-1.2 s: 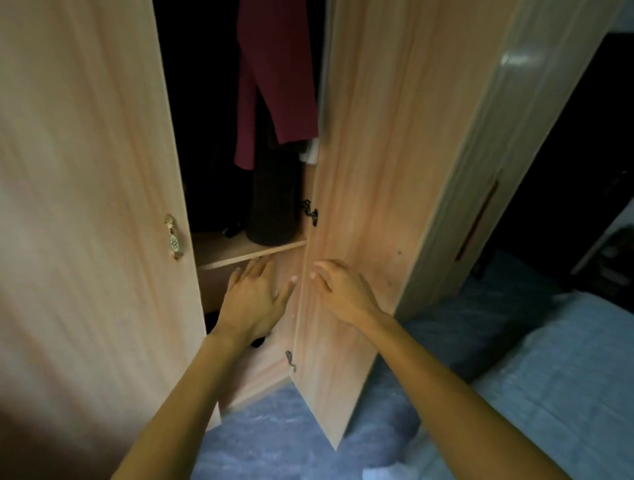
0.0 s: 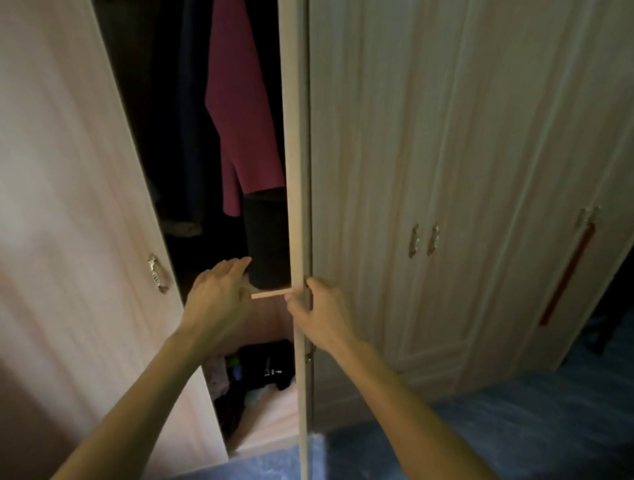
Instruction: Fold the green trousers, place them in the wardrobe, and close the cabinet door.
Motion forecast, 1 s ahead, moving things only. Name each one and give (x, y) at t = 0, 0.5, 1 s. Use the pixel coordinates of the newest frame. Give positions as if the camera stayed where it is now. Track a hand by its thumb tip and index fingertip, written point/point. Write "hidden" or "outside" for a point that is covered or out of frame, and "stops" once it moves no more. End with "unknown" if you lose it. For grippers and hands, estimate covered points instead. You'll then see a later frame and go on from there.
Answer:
light wood wardrobe door: (298, 218) (225, 186) (196, 174)
left hand: (240, 288)/(246, 259) (148, 273)/(148, 254) (122, 237)/(123, 222)
right hand: (286, 292)/(295, 291) (180, 286)/(192, 246) (141, 258)/(156, 223)

